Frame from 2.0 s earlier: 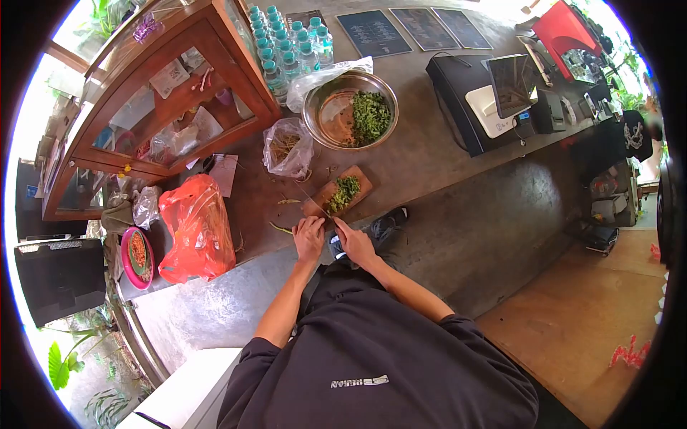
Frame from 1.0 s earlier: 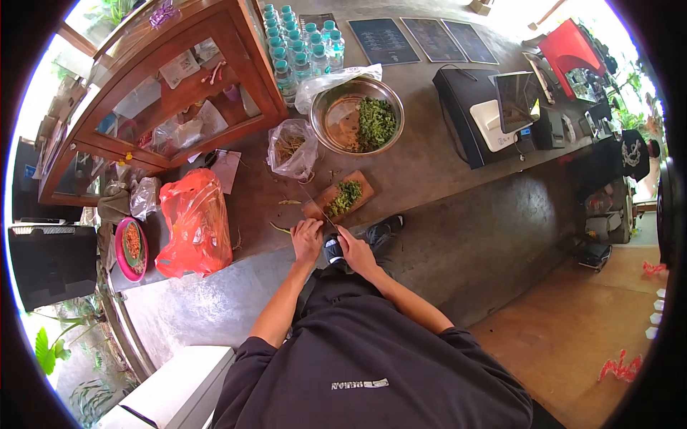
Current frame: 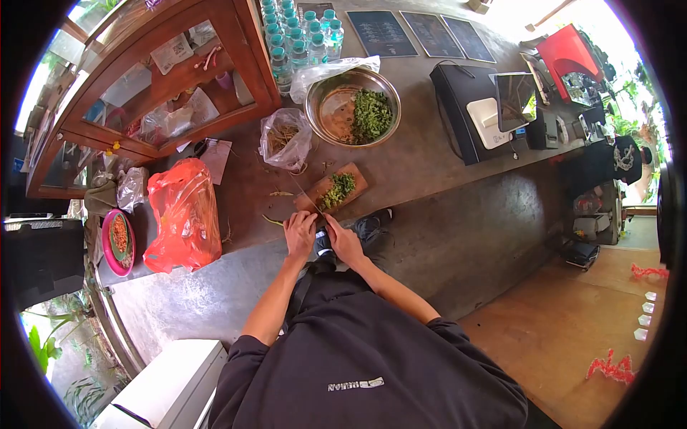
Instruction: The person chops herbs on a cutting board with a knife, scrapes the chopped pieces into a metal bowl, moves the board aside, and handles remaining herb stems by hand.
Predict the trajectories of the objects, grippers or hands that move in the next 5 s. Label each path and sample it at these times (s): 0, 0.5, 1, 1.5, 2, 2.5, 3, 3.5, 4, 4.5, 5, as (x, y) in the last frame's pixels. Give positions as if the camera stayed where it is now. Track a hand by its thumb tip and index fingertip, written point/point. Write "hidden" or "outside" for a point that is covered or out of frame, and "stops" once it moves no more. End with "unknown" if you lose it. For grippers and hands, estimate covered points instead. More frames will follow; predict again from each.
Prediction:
kitchen knife: (313, 204) (312, 203) (313, 204) (310, 200) (316, 207) (328, 200) (323, 202) (319, 199) stops
right hand: (328, 228)/(327, 215) (328, 227)/(327, 214) (330, 230)/(330, 218) (331, 233)/(328, 211) (336, 237)/(333, 220) (346, 226)/(343, 211) (341, 231)/(339, 216) (336, 226)/(333, 209) stops

